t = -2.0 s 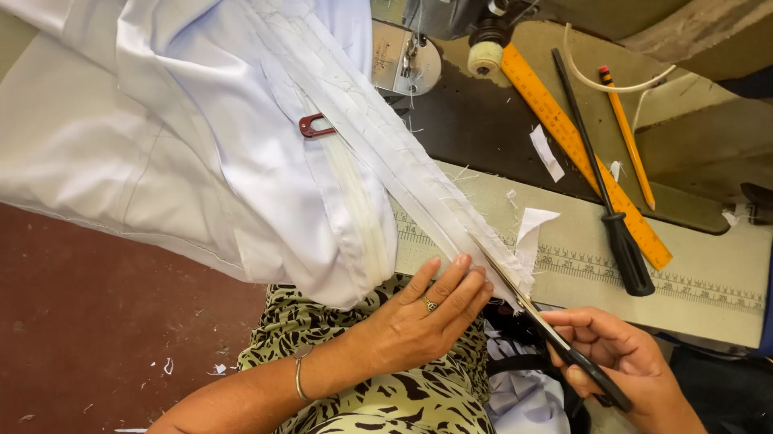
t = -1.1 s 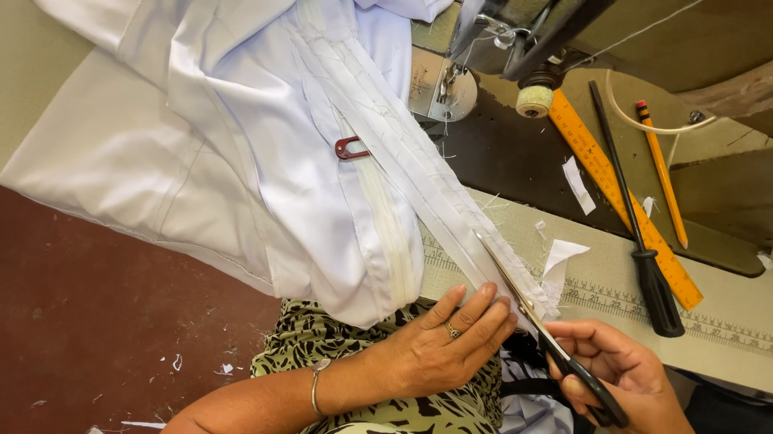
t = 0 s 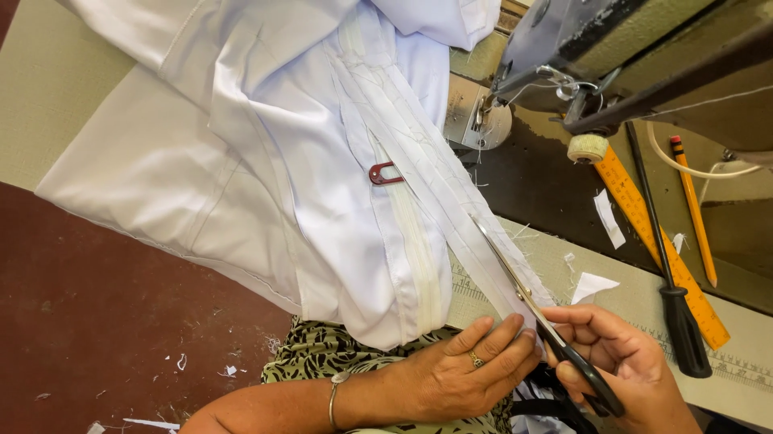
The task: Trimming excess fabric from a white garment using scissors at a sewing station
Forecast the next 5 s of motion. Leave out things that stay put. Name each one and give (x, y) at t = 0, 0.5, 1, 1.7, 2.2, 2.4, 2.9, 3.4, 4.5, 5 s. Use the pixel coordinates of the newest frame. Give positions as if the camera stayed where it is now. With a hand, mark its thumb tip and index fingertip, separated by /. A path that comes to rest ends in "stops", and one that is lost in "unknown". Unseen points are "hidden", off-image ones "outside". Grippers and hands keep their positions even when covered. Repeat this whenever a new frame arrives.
black-handled scissors: (543, 323) (530, 305) (517, 281) (655, 358) outside (584, 430) (573, 416) (521, 365) (617, 337) (614, 288)
long white fabric strip: (441, 195) (439, 195) (435, 191) (450, 206) (450, 206) (450, 206) (450, 206) (450, 206) (469, 223) (472, 216)
left hand: (515, 370)/(541, 349) (509, 380)/(542, 351) (510, 382)/(537, 352) (479, 281)/(503, 284) (483, 339)/(496, 322) (476, 372)/(492, 344) (471, 350)/(477, 325) (444, 306)/(437, 288) (471, 239)/(463, 261) (404, 89)/(388, 64)
right hand: (555, 364)/(541, 312) (545, 346)/(527, 293) (528, 318)/(509, 272) (650, 408)/(651, 353) outside/(584, 425) outside/(574, 414) outside/(566, 406) (539, 407)/(515, 349) (615, 382)/(619, 331) (610, 346)/(613, 301)

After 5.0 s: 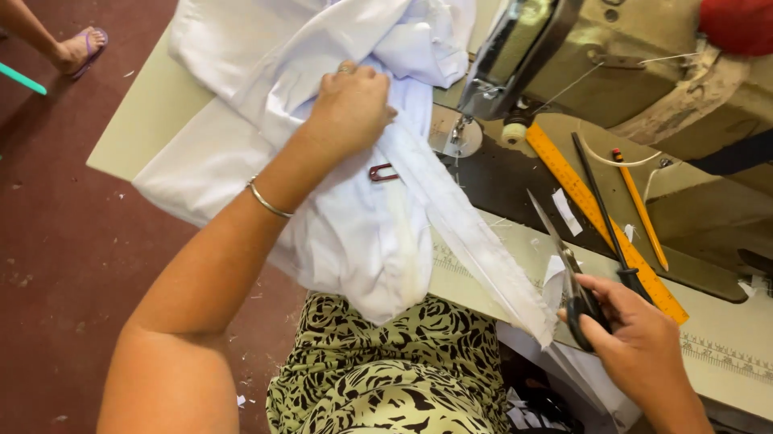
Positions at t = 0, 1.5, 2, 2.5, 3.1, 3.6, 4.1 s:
black-handled scissors: (571, 268) (569, 237) stops
white garment: (308, 151) (308, 151) (308, 151) (315, 124) (299, 134) (294, 165) (305, 176)
red thread snips: (385, 172) (385, 172) (385, 172) (469, 213) (498, 219) stops
left hand: (396, 115)/(383, 99) outside (375, 357)/(378, 358) (373, 219)/(374, 223) (410, 110)/(424, 97) (336, 222)/(337, 228) (396, 149)/(392, 125)

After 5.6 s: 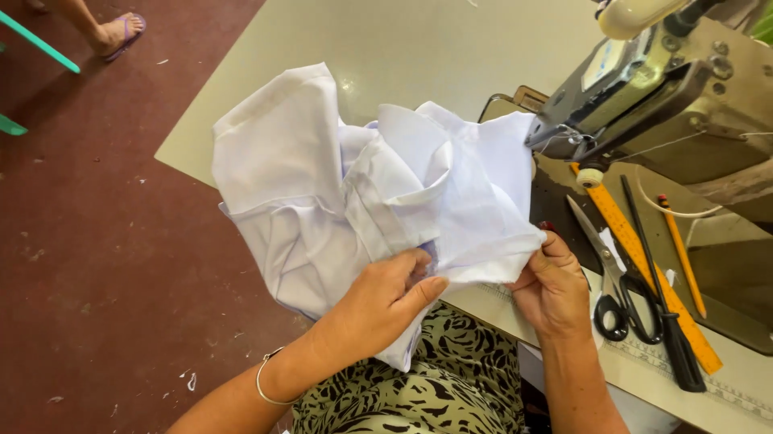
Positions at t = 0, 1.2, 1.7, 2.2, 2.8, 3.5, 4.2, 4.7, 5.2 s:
white garment: (374, 211) (371, 217) (348, 215) (368, 226) (356, 238) (406, 229) (395, 228) (402, 230) (403, 229)
left hand: (443, 277)/(430, 278) (422, 274)/(419, 297) (425, 317)/(410, 300) (346, 193)/(338, 182) (415, 192)/(422, 201) (485, 314)/(495, 317) (488, 339)/(473, 313) (484, 267)/(464, 283) (487, 270)/(471, 276)
right hand: (532, 250)/(531, 238) (502, 268)/(511, 257) (512, 312)/(526, 327) (548, 414)/(535, 402) (425, 250)/(420, 228) (523, 236)/(513, 242) (526, 243)/(518, 236) (503, 260)/(504, 242) (513, 229)/(500, 229)

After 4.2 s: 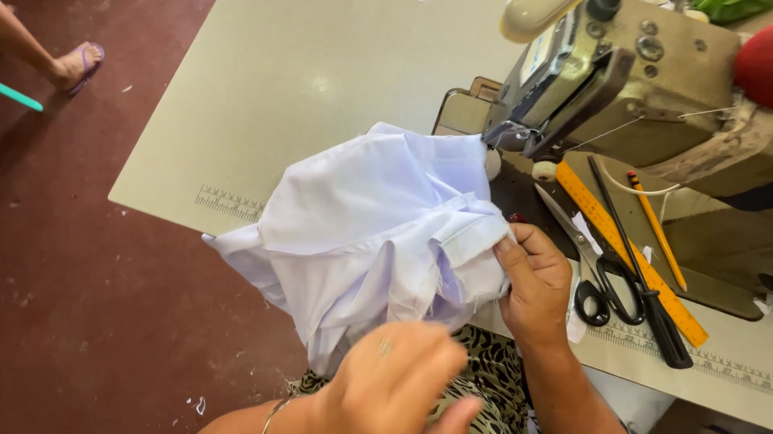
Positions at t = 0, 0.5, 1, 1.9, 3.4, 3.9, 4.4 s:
white garment: (368, 241) (367, 248) (369, 246) (385, 232) (375, 235) stops
red thread snips: (517, 218) (517, 218) (517, 218) (517, 218) (621, 281) (538, 254) (512, 240)
left hand: (460, 354)/(446, 326) (457, 274)/(438, 293) (461, 276)/(446, 284) (451, 257)/(421, 272) (474, 217)/(440, 227) (482, 223)/(439, 232) (490, 228)/(453, 238)
right hand: (502, 240)/(494, 233) (474, 265)/(472, 248) (481, 233)/(469, 232) (465, 229)/(454, 243) (621, 291)/(639, 275) (531, 273)/(547, 275) (515, 254)/(519, 241)

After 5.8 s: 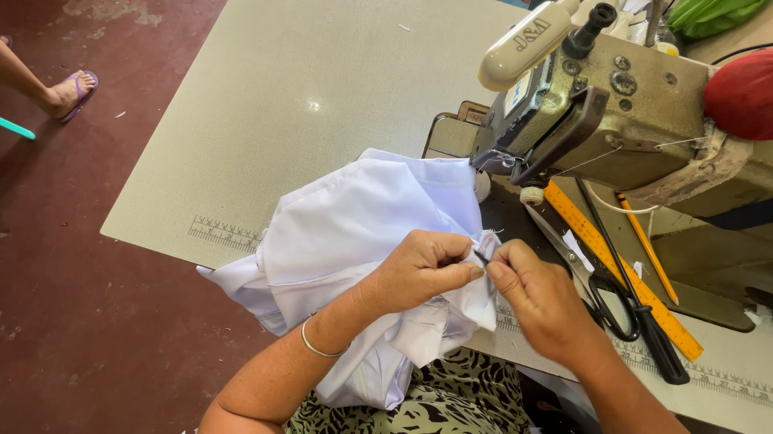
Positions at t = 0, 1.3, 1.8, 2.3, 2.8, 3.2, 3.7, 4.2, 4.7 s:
red thread snips: (486, 260) (507, 259) (519, 269) (511, 287) (501, 296) stops
left hand: (479, 268)/(438, 272) (434, 272)/(433, 267) (457, 285)/(452, 276) (473, 294)/(477, 294) (484, 298)/(484, 301) (482, 299)/(482, 302) (487, 299)/(477, 310) (485, 302)/(462, 318) (486, 296)/(484, 301)
right hand: (494, 269)/(500, 281) (469, 273)/(473, 279) (479, 284)/(480, 283) (515, 301)/(500, 277) (503, 307)/(494, 303) (505, 304)/(504, 313) (503, 306)/(502, 295) (501, 302)/(502, 301) (505, 300)/(503, 300)

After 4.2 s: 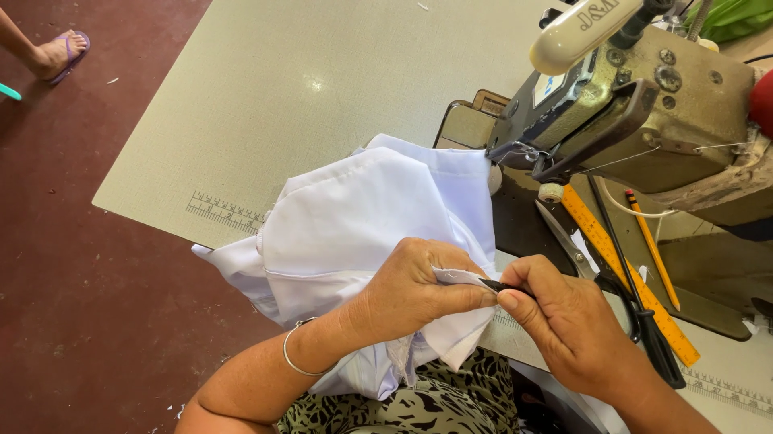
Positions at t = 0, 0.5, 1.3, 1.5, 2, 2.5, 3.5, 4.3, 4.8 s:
left hand: (496, 294)/(471, 309) (496, 289)/(494, 293) (498, 290)/(497, 293) (497, 290)/(494, 294) (496, 292)/(492, 297) (495, 299)/(456, 306) (502, 305)/(446, 297) (490, 289)/(484, 296) (488, 290)/(462, 303)

